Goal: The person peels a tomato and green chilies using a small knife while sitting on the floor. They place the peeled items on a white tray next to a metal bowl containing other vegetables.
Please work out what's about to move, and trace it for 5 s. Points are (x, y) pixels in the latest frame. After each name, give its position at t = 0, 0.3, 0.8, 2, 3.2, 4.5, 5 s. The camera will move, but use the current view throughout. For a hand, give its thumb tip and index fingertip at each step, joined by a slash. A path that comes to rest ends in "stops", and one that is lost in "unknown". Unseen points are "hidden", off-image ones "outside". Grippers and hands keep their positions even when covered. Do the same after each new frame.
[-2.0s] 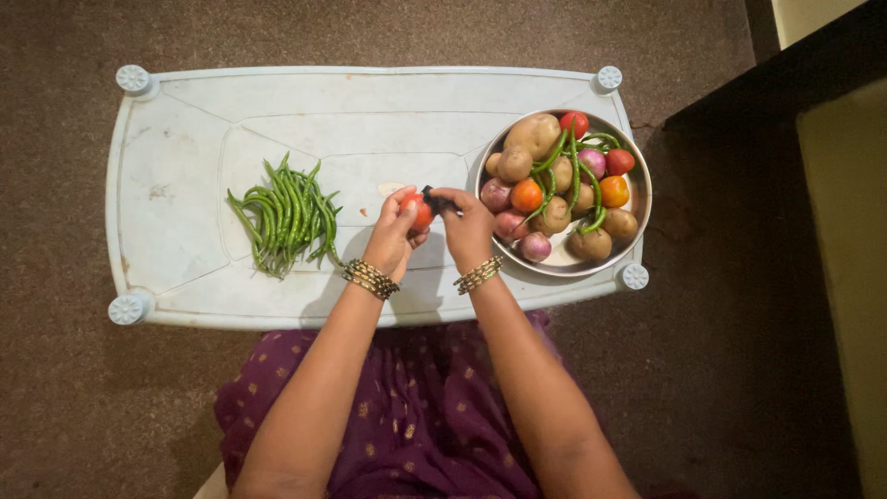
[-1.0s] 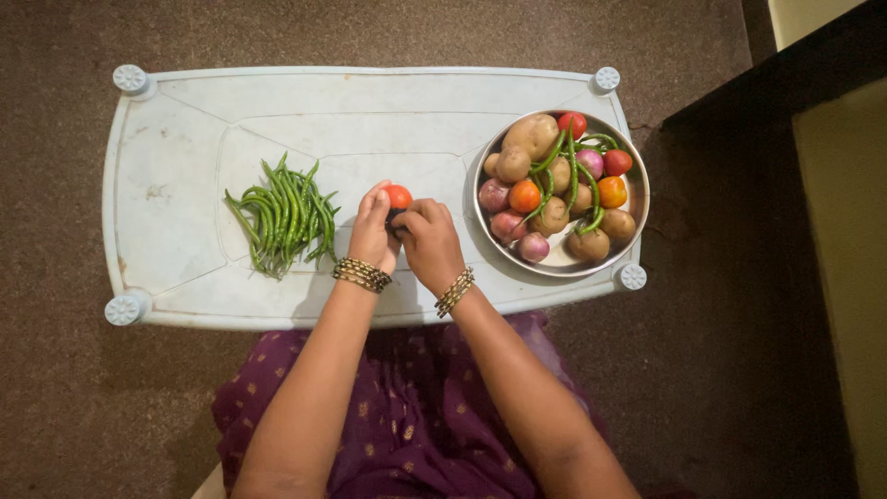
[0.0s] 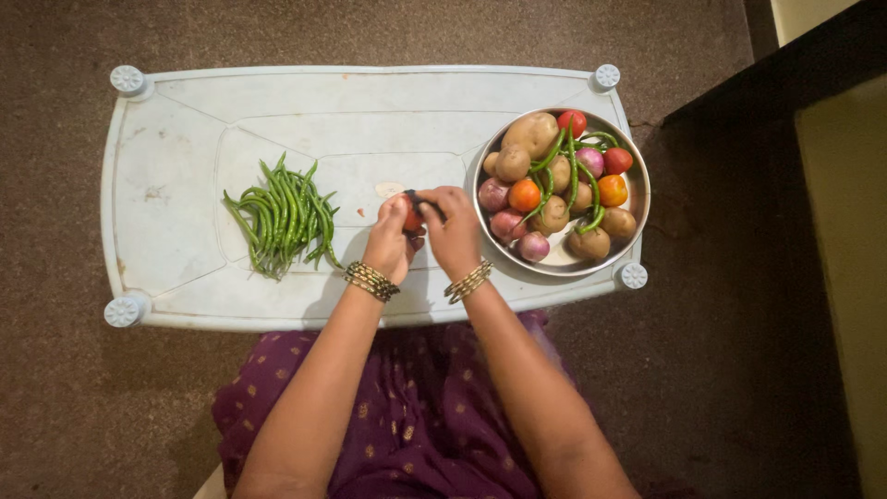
red tomato: (410, 213) (397, 199) (404, 211) (419, 216) (399, 207) (400, 196) (427, 216)
small black blade: (416, 202) (398, 210) (427, 208) (425, 197) (414, 205) (409, 200) (431, 194)
left hand: (396, 199)/(412, 196) (380, 199)/(400, 197) (389, 197)/(409, 197) (411, 203)/(418, 196) (377, 191)/(400, 196) (387, 192)/(405, 189) (420, 208)/(417, 200)
right hand: (425, 206)/(422, 195) (406, 223)/(403, 215) (433, 210)/(430, 203) (434, 203)/(430, 194) (425, 211)/(422, 203) (413, 215)/(409, 206) (444, 197)/(437, 193)

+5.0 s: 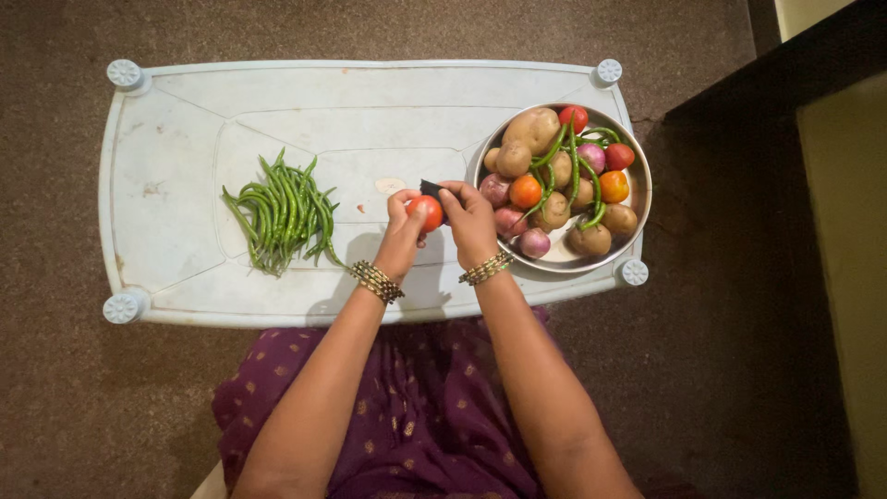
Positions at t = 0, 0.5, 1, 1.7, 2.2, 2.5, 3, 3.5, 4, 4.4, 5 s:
red tomato: (427, 212) (398, 190) (398, 191) (428, 216) (397, 200) (404, 207) (425, 212) (396, 195) (418, 215) (399, 203) (418, 226)
small black blade: (431, 190) (403, 198) (406, 198) (428, 196) (408, 205) (422, 203) (430, 187) (397, 207) (421, 190) (415, 201) (416, 201)
left hand: (420, 204)/(417, 196) (380, 188)/(399, 187) (386, 194)/(395, 192) (423, 205)/(424, 201) (376, 192)/(396, 191) (390, 195)/(401, 193) (413, 198)/(418, 197) (371, 189)/(391, 186) (393, 193)/(414, 194) (384, 193)/(390, 185) (391, 200)/(412, 206)
right hand: (444, 192)/(436, 189) (404, 220)/(402, 209) (407, 215)/(406, 209) (441, 192)/(430, 193) (405, 224)/(405, 217) (426, 212)/(426, 206) (441, 200)/(442, 189) (402, 232)/(396, 220) (435, 201)/(428, 198) (416, 216)/(421, 207) (425, 204)/(421, 205)

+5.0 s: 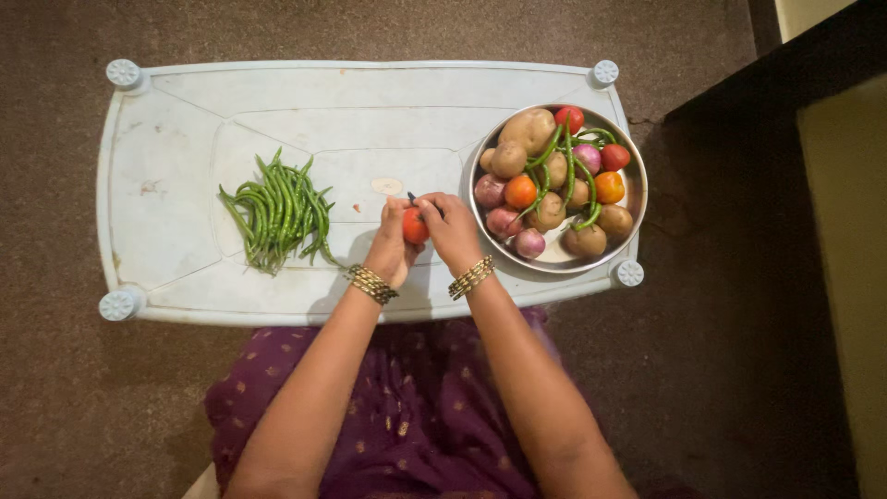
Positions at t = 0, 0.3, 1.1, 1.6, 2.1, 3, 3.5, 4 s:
red tomato: (414, 225) (379, 205) (367, 145) (380, 138) stops
pair of green chilies: (570, 169) (570, 169) (570, 169) (570, 169) (561, 154) (557, 148) (571, 126) (382, 189)
left hand: (388, 199)/(410, 205) (394, 211)/(375, 191) (378, 159)/(357, 131) (504, 154)/(499, 139) (523, 190)/(511, 177) (538, 185)/(534, 190) (533, 157)/(520, 160) (362, 219)/(372, 218)
right hand: (422, 203)/(418, 204) (410, 221)/(408, 219) (396, 261)/(390, 259) (384, 253)/(380, 253) (385, 259)/(383, 255) (384, 268)/(387, 258) (376, 248)/(373, 238) (419, 198)/(418, 187)

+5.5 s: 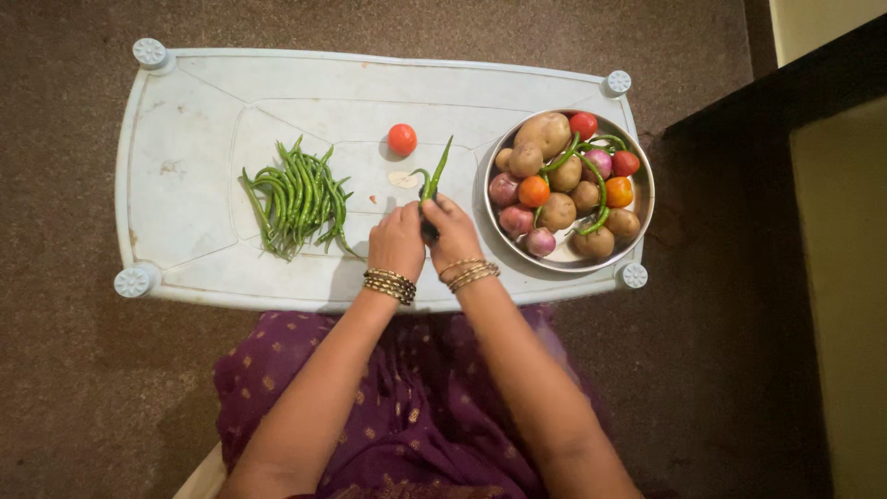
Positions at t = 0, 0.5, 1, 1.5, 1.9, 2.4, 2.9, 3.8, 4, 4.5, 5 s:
small black blade: (427, 226) (430, 207) (430, 205) (418, 202) (402, 207) (428, 198) (434, 191) (474, 187) (422, 192) (448, 187) (474, 181)
pair of green chilies: (431, 187) (448, 194) (454, 194) (436, 191) (423, 191) (447, 195) (453, 195) (436, 203) (411, 186) (451, 196) (460, 210)
left hand: (416, 221)/(415, 210) (428, 229)/(424, 216) (431, 228)/(422, 228) (424, 234)/(413, 238) (409, 230)/(405, 232) (431, 246)/(421, 248) (436, 241)/(427, 246) (434, 238)/(429, 252) (412, 221)/(406, 230) (443, 249)/(429, 254) (447, 254)/(439, 257)
right hand: (428, 204)/(422, 198) (433, 202)/(430, 196) (445, 193)/(439, 188) (429, 203)/(425, 194) (412, 210)/(406, 205) (435, 195)/(433, 185) (443, 192)/(443, 187) (488, 181)/(476, 174) (418, 207)/(418, 185) (444, 197)/(441, 185) (482, 182)/(472, 178)

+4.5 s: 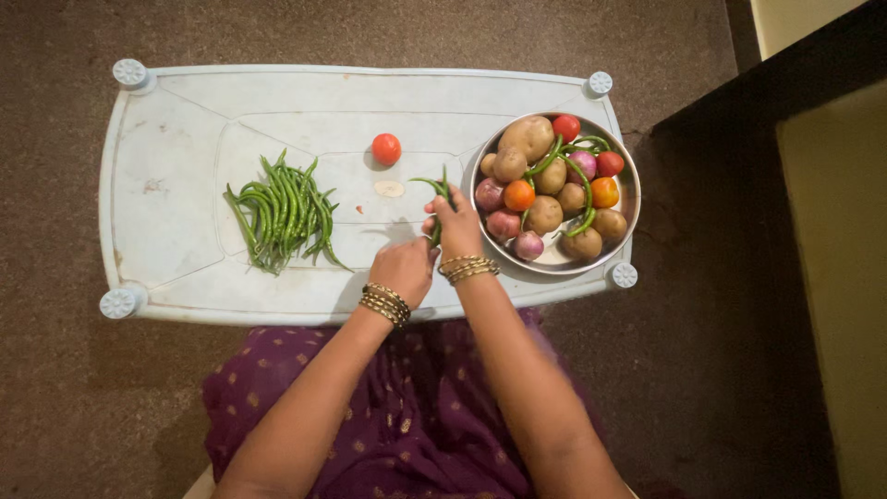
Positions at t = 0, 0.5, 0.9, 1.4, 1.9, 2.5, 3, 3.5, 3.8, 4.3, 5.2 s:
small black blade: (440, 189) (466, 183) (390, 220) (418, 204) (461, 186) (394, 218) (416, 211) (445, 197) (460, 192) (477, 185) (407, 216)
pair of green chilies: (443, 198) (453, 212) (409, 190) (434, 189) (457, 233) (416, 191) (436, 189) (446, 237) (456, 239) (449, 216) (425, 193)
left hand: (437, 251)/(424, 257) (441, 256)/(434, 259) (409, 236)/(407, 239) (424, 245)/(419, 246) (446, 262)/(432, 266) (410, 238)/(404, 245) (421, 248)/(416, 249) (442, 257)/(431, 261) (447, 263)/(434, 266) (438, 253)/(427, 258) (415, 236)/(407, 243)
right hand: (436, 199)/(434, 187) (474, 183)/(464, 180) (399, 222)/(395, 216) (423, 205)/(417, 201) (466, 186)/(461, 179) (408, 219)/(400, 208) (426, 207)/(418, 198) (456, 194)/(447, 182) (467, 188)/(464, 175) (490, 178)/(486, 169) (416, 205)/(408, 193)

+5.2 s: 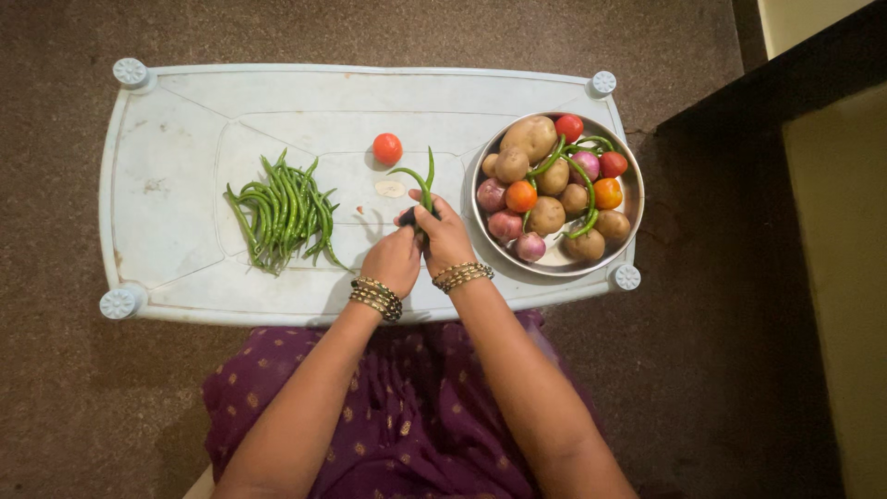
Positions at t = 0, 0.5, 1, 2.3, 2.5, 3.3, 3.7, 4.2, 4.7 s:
small black blade: (409, 218) (430, 209) (445, 198) (400, 202) (416, 200) (418, 218) (406, 231) (412, 227) (403, 208)
pair of green chilies: (427, 194) (443, 198) (449, 211) (413, 186) (427, 190) (360, 168) (370, 171) (390, 171) (403, 183)
left hand: (417, 238)/(409, 244) (428, 243)/(418, 248) (434, 249)/(421, 252) (407, 231)/(403, 236) (420, 237)/(416, 236) (378, 201)/(390, 213) (388, 209)/(403, 216) (399, 211)/(403, 209) (400, 235)/(398, 223)
right hand: (418, 207)/(410, 194) (434, 197)/(434, 184) (450, 189)/(451, 174) (404, 211)/(402, 193) (418, 205)/(416, 191) (410, 220)/(400, 201) (392, 224)/(388, 232) (397, 226)/(400, 224) (399, 213)/(396, 194)

